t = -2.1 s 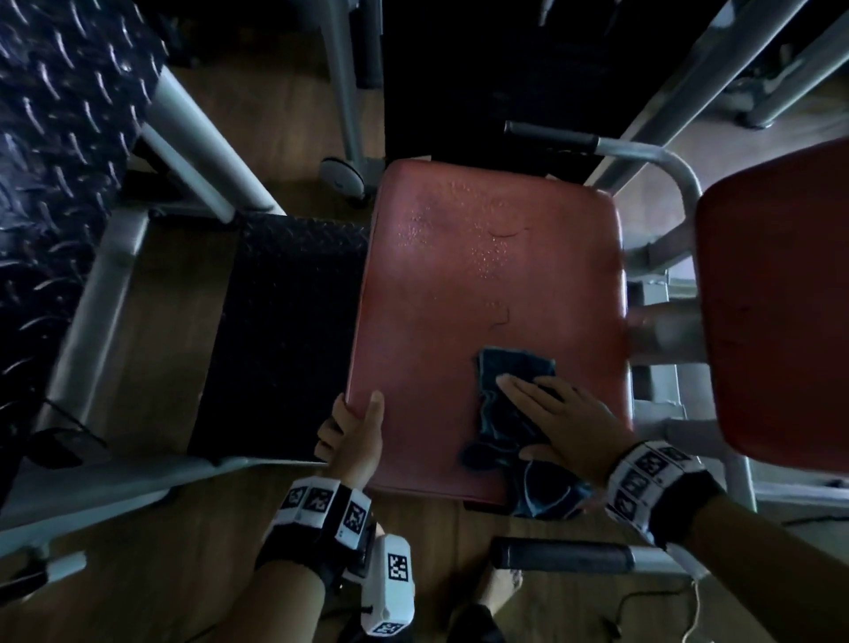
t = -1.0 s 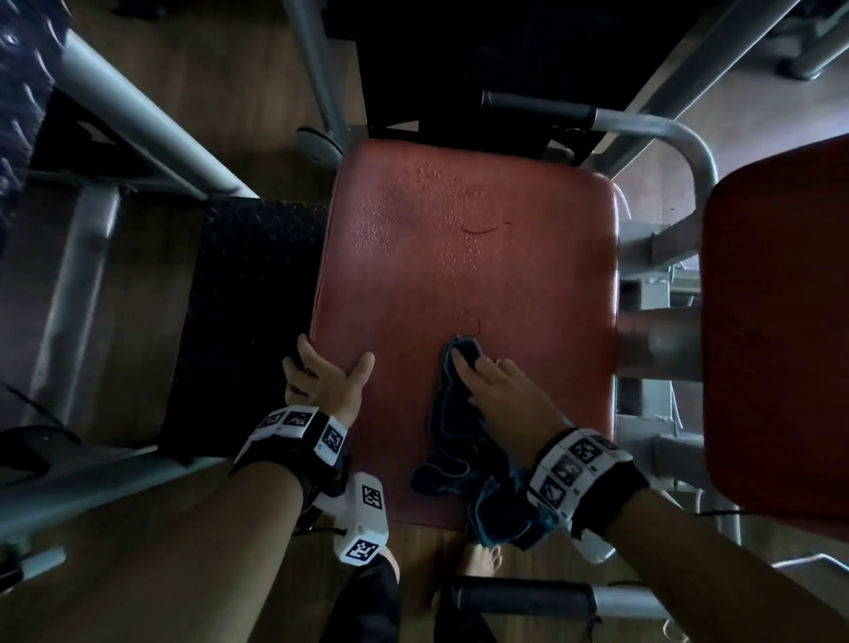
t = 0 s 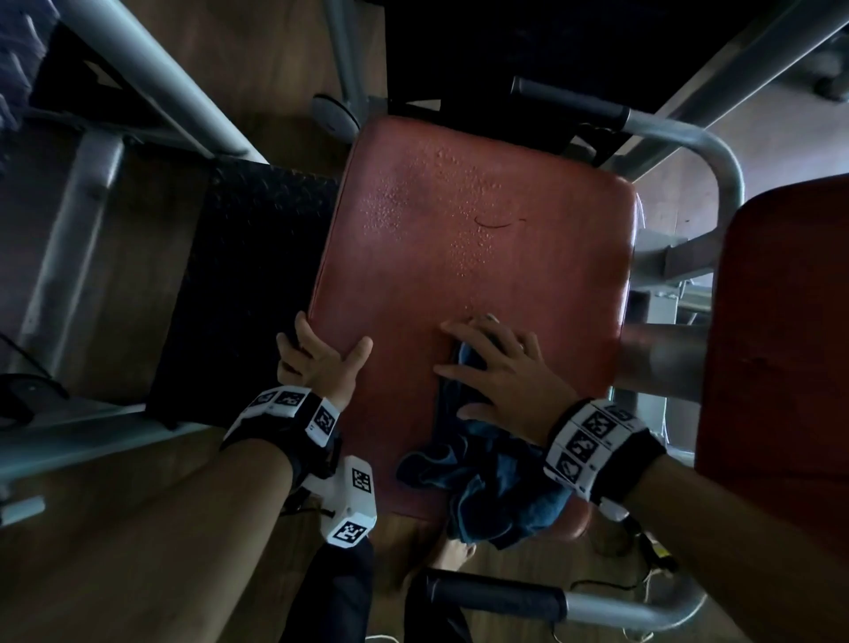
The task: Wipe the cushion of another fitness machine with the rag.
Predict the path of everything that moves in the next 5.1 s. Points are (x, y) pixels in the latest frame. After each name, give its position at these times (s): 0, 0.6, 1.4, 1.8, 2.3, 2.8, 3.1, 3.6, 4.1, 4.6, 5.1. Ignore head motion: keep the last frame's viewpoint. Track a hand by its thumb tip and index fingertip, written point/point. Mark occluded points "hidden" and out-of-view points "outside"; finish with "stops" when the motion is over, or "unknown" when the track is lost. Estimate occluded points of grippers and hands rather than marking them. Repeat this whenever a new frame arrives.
dark blue rag: (486, 464) (473, 401) (469, 437) (482, 438) (451, 394) (377, 236) (364, 170) (397, 164) (483, 316) (466, 281) (464, 297)
right hand: (463, 417)/(444, 367) (515, 472)/(510, 448) (492, 428)/(472, 412) (499, 515)/(454, 453) (457, 441)/(421, 391) (374, 276)/(342, 225) (348, 196)/(333, 145) (375, 189)/(387, 137) (473, 329)/(484, 285) (454, 269)/(476, 216) (455, 288)/(481, 234)

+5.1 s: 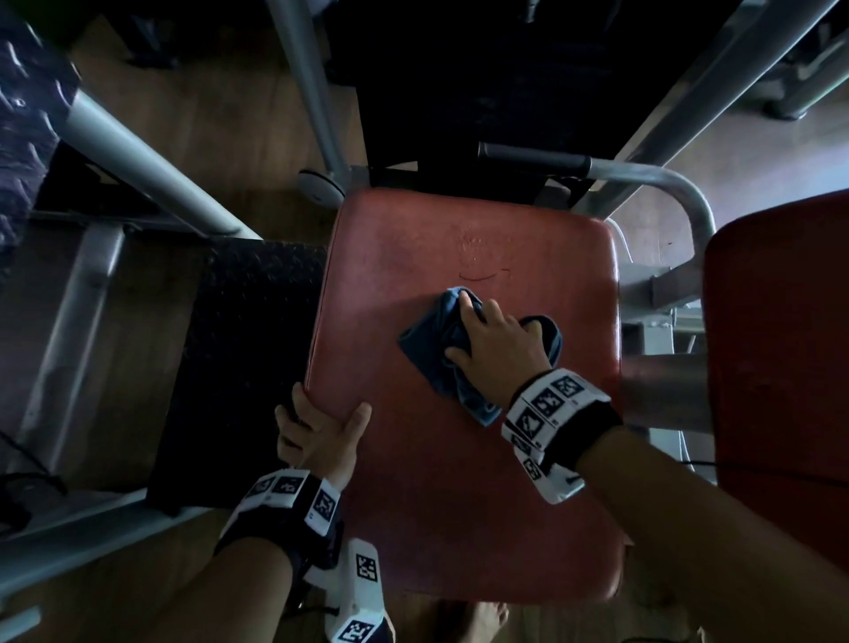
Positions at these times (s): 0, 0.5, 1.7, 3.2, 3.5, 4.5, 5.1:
dark blue rag: (458, 351) (455, 350) (486, 342) (560, 235) (515, 229) (438, 228) (431, 238)
right hand: (448, 343)/(467, 288) (447, 339)/(461, 286) (485, 325)/(503, 278) (543, 202)/(559, 206) (499, 212)/(506, 196) (414, 224)/(428, 190) (569, 373)/(633, 394)

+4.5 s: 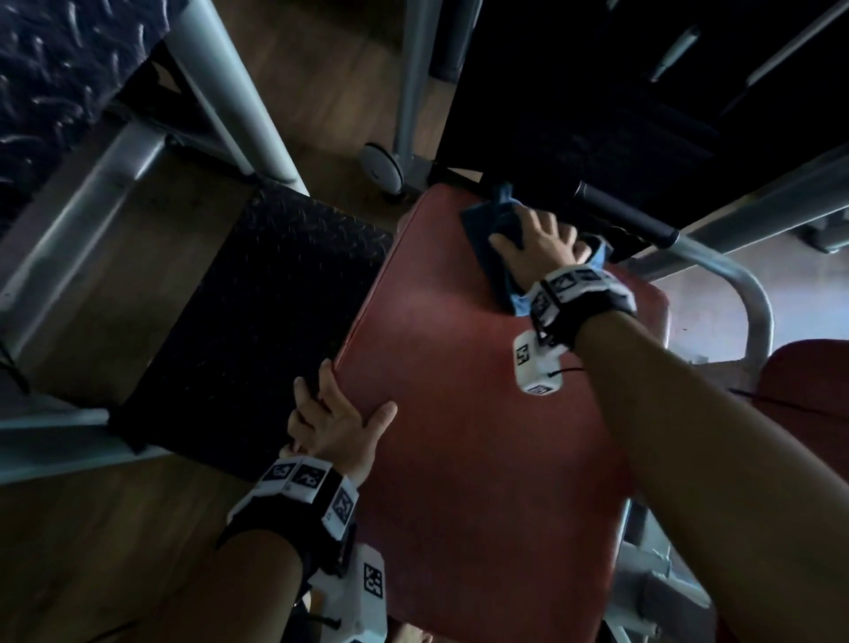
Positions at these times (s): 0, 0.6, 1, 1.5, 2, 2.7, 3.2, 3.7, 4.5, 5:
dark blue rag: (511, 249) (500, 257) (500, 257) (507, 251) (486, 223) (428, 205) (393, 244) (405, 231) (398, 247) (369, 304)
left hand: (391, 398)/(318, 362) (390, 398)/(320, 362) (392, 407)/(320, 364) (535, 314)/(558, 267) (515, 227)/(518, 199) (459, 200)/(461, 181) (415, 247)/(400, 212) (421, 242)/(404, 201) (415, 271)/(401, 217) (385, 334)/(371, 276)
right hand: (492, 238)/(513, 209) (597, 433)/(647, 472) (589, 429)/(632, 471) (587, 419)/(623, 468) (565, 435)/(615, 471) (594, 428)/(630, 461) (585, 442)/(584, 480) (587, 420)/(639, 460) stops

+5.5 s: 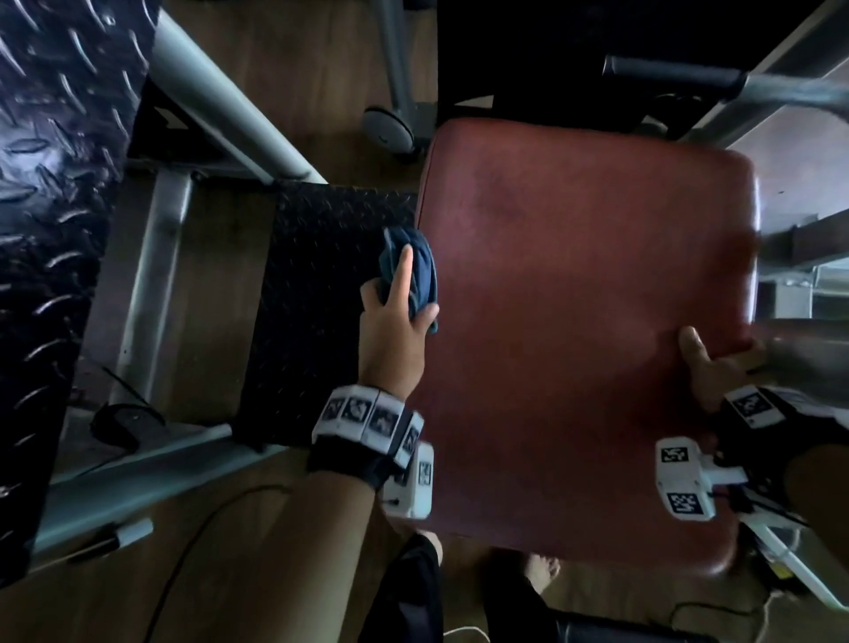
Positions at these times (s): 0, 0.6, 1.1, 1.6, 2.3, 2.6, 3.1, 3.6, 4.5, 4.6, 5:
dark blue rag: (413, 276) (404, 351) (391, 344) (393, 382) (414, 498) (464, 515) (469, 511) (469, 507) (465, 430) (470, 420) (467, 387)
left hand: (433, 304)/(404, 248) (441, 386)/(401, 335) (413, 367)/(377, 332) (422, 395)/(375, 363) (408, 489)/(365, 499) (433, 493)/(403, 507) (437, 485)/(413, 495) (452, 488)/(410, 503) (535, 432)/(444, 381) (547, 430)/(442, 370) (551, 389)/(459, 343)
right hand: (682, 314)/(753, 351) (687, 323)/(746, 344) (687, 318)/(732, 339) (688, 321)/(717, 339) (665, 330)/(696, 382) (673, 323)/(688, 385) (680, 335)/(694, 390) (686, 325)/(707, 351) (682, 324)/(756, 344) (675, 322)/(750, 343) (684, 324)/(758, 341)

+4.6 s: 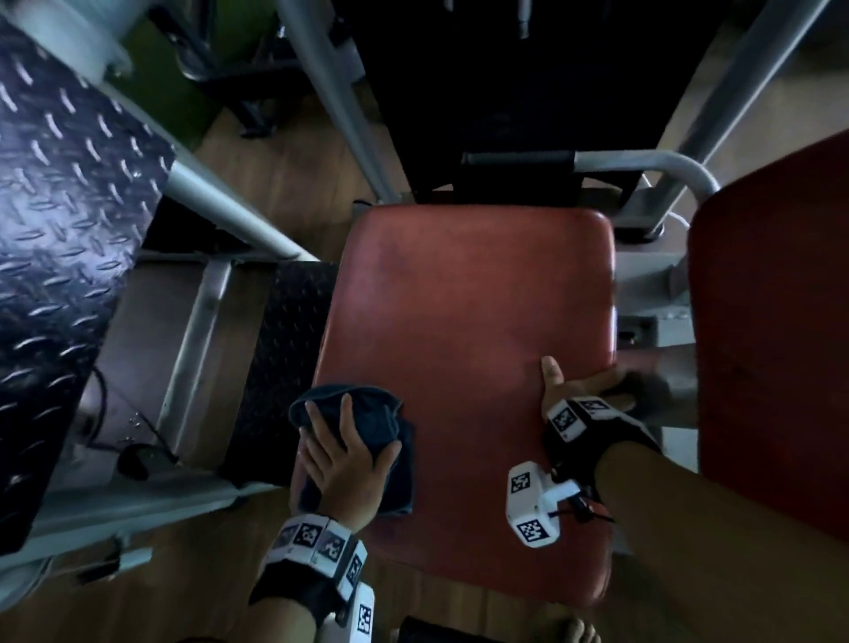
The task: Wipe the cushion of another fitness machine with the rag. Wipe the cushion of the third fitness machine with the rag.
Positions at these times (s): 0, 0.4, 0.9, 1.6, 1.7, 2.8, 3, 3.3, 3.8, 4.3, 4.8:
dark blue rag: (358, 437) (363, 411) (376, 361) (501, 449) (501, 449) hidden hidden hidden hidden hidden hidden
left hand: (398, 439)/(340, 396) (411, 407)/(364, 375) (407, 377)/(377, 319) (413, 427)/(409, 380) (365, 443)/(355, 395) unknown
right hand: (544, 353)/(627, 372) (548, 354)/(629, 369) (551, 364)/(620, 362) (565, 464)/(602, 429) (529, 458)/(555, 397) unknown

